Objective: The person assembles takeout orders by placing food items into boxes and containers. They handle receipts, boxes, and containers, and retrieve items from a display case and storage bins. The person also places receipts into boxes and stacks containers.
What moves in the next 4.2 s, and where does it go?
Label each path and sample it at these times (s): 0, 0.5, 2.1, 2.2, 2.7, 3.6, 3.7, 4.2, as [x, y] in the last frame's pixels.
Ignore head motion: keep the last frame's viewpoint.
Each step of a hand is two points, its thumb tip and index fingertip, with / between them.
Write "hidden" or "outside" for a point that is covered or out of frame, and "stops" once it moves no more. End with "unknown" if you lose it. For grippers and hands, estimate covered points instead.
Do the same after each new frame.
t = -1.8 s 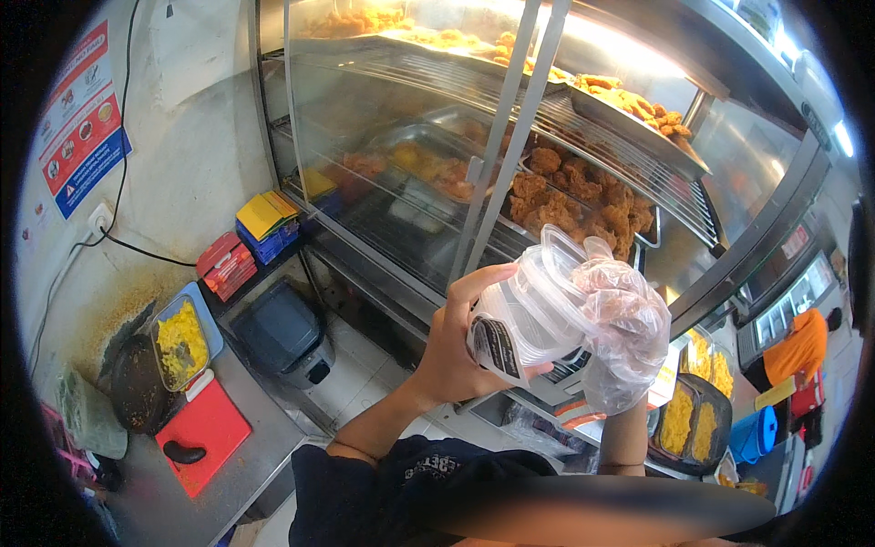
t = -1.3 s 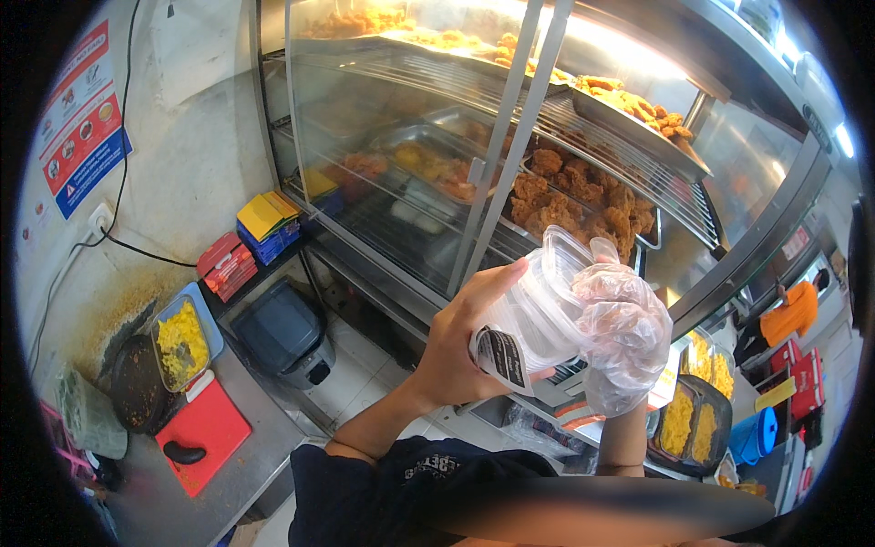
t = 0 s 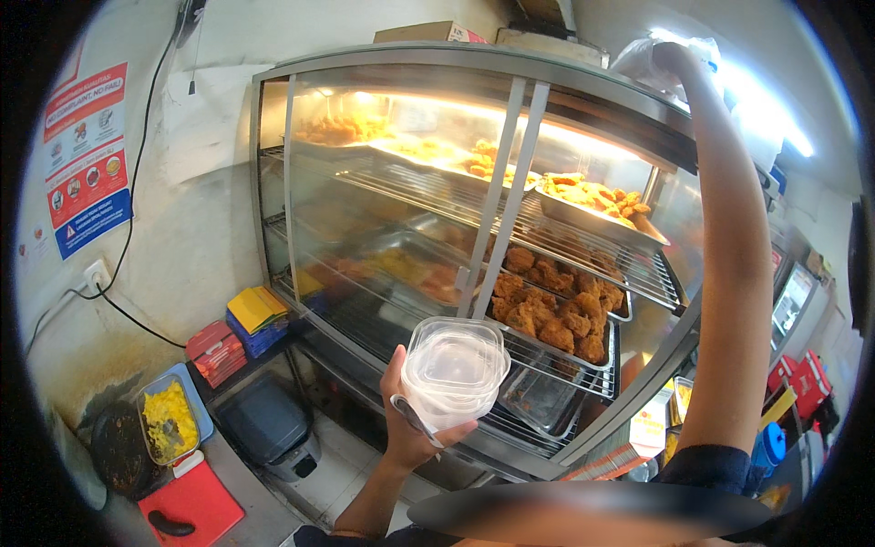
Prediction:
printed paper receipts: [412, 417] [395, 414] [370, 413] [372, 412] [381, 414] [522, 431] [550, 449] [679, 529]
stack of clear plastic containers: [454, 369] [434, 367] [403, 368] [404, 368] [418, 370] [576, 413] [602, 434] [728, 515]
clear plastic container: hidden hidden [603, 43] [603, 40] [587, 21] [673, 359] [694, 379] [765, 501]
left hand: [476, 426]/[393, 350] [459, 423]/[377, 346] [431, 421]/[352, 353] [432, 421]/[354, 352] [443, 423]/[366, 352] [566, 462]/[537, 379] [590, 481]/[570, 396] outside/[703, 490]
right hand: [618, 73]/[628, 70] [627, 65]/[630, 62] [600, 49]/[583, 38] [598, 40]/[581, 25] [593, 24]/[571, 4] [744, 380]/[742, 354] [763, 378]/[763, 353] [750, 532]/[761, 512]

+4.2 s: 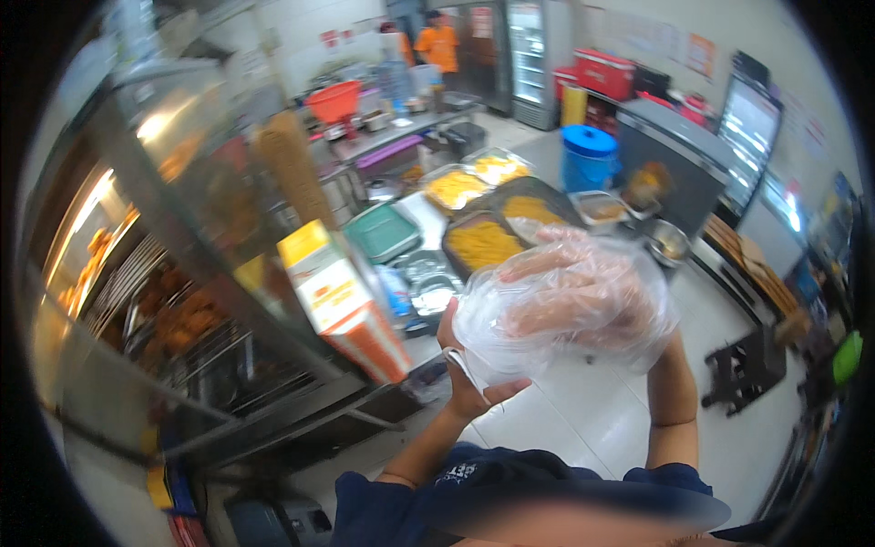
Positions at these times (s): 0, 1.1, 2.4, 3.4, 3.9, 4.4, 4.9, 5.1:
printed paper receipts: [465, 372] [778, 268] [688, 142] [636, 105] [644, 114] [670, 121] stops
stack of clear plastic containers: [502, 328] [790, 262] [685, 134] [639, 105] [648, 117] [676, 122] stops
clear plastic container: [526, 294] [798, 241] [692, 119] [664, 118] [691, 137] [693, 124] hidden hidden
left hand: [528, 385]/[454, 307] [779, 283]/[788, 250] [691, 145]/[677, 132] [643, 110]/[634, 100] [652, 119]/[644, 113] [672, 123]/[673, 122] stops
right hand: [550, 351]/[532, 318] [782, 267]/[794, 259] [689, 132]/[687, 128] [669, 123]/[668, 126] [690, 140]/[696, 142] [674, 120]/[677, 121] [680, 126]/[687, 128] [681, 126]/[689, 129]

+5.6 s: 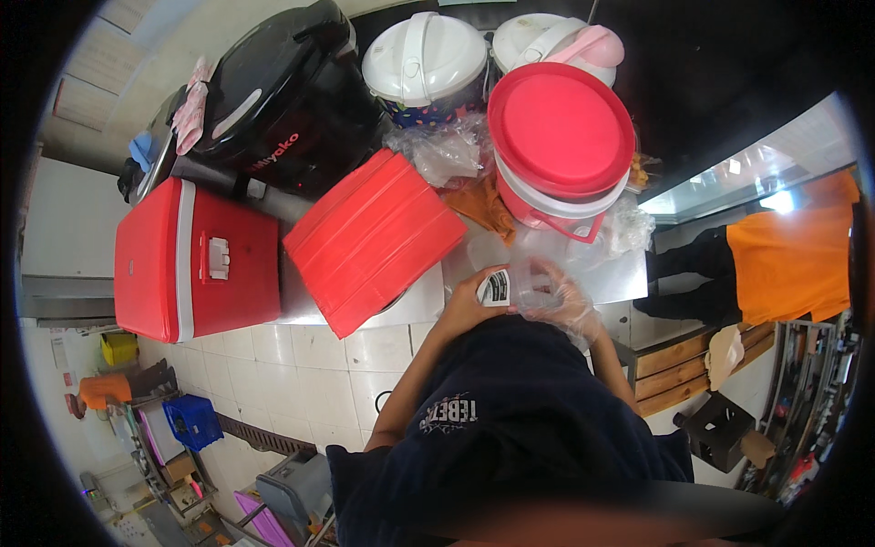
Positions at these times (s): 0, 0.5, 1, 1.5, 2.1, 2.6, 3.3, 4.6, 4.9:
printed paper receipts: [495, 289] [471, 290] [485, 300] [458, 304] [465, 303] [429, 312] [404, 336] [340, 352] [386, 309]
stack of clear plastic containers: [522, 286] [495, 289] [513, 297] [482, 300] [489, 300] hidden hidden hidden hidden
clear plastic container: [540, 283] [535, 277] [530, 292] [532, 260] hidden hidden hidden hidden hidden
flat red cover: [373, 241] [373, 241] [373, 241] [373, 241] [373, 241] [373, 241] [367, 243] [320, 245] [320, 246]
white cutting board: [414, 301] [414, 301] [414, 301] [414, 301] [414, 301] [414, 301] [415, 304] [338, 321] [338, 321]
left hand: [513, 311]/[504, 268] [477, 314]/[469, 276] [495, 325]/[493, 276] [474, 327]/[468, 283] [480, 329]/[473, 285] [445, 319]/[422, 294] [369, 311]/[371, 311] [342, 340]/[338, 339] [396, 311]/[386, 300]
right hand: [526, 317]/[530, 261] [530, 299]/[539, 254] [516, 326]/[520, 263] [527, 284]/[539, 235] [526, 319]/[536, 264] [519, 274]/[527, 243] [463, 181]/[439, 196] [392, 260]/[396, 248] [385, 269]/[389, 257]

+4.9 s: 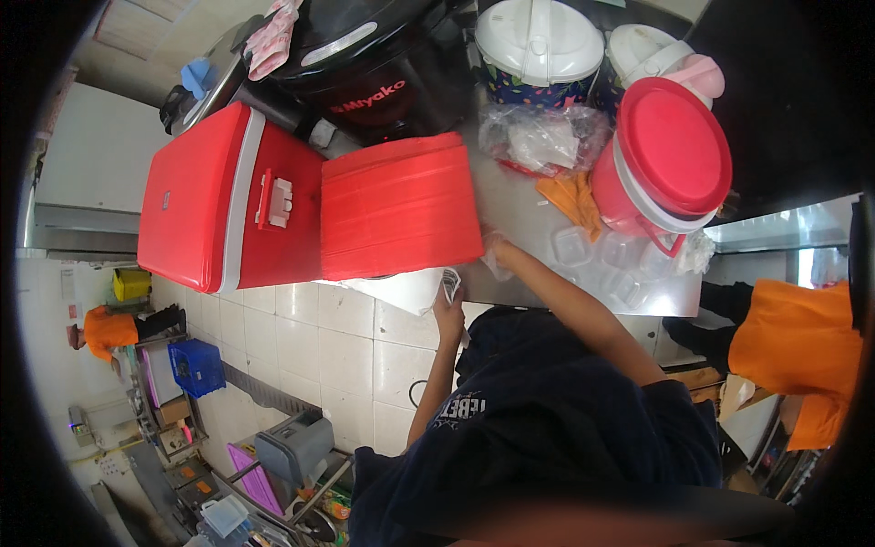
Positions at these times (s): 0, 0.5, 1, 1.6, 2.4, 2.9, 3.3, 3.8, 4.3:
printed paper receipts: [450, 284] [489, 258] [483, 251] [511, 250] [511, 261] [488, 267] [481, 289] [495, 174] [502, 52]
clear plastic container: [571, 246] [571, 246] [571, 246] [558, 239] [549, 263] [530, 263] stops
left hand: [461, 289]/[450, 275] [491, 272]/[478, 252] [492, 265]/[483, 247] [523, 259]/[517, 239] [530, 280]/[525, 246] [503, 280]/[486, 262] [492, 293]/[486, 272] [504, 170]/[513, 154] [533, 57]/[517, 52]
right hand: [455, 243]/[458, 232] [499, 233]/[508, 224] [504, 222]/[496, 204] [545, 252]/[572, 200] [550, 294]/[568, 223] [552, 244]/[551, 209] [693, 231]/[698, 217] [705, 145]/[708, 155] [726, 160]/[725, 168]

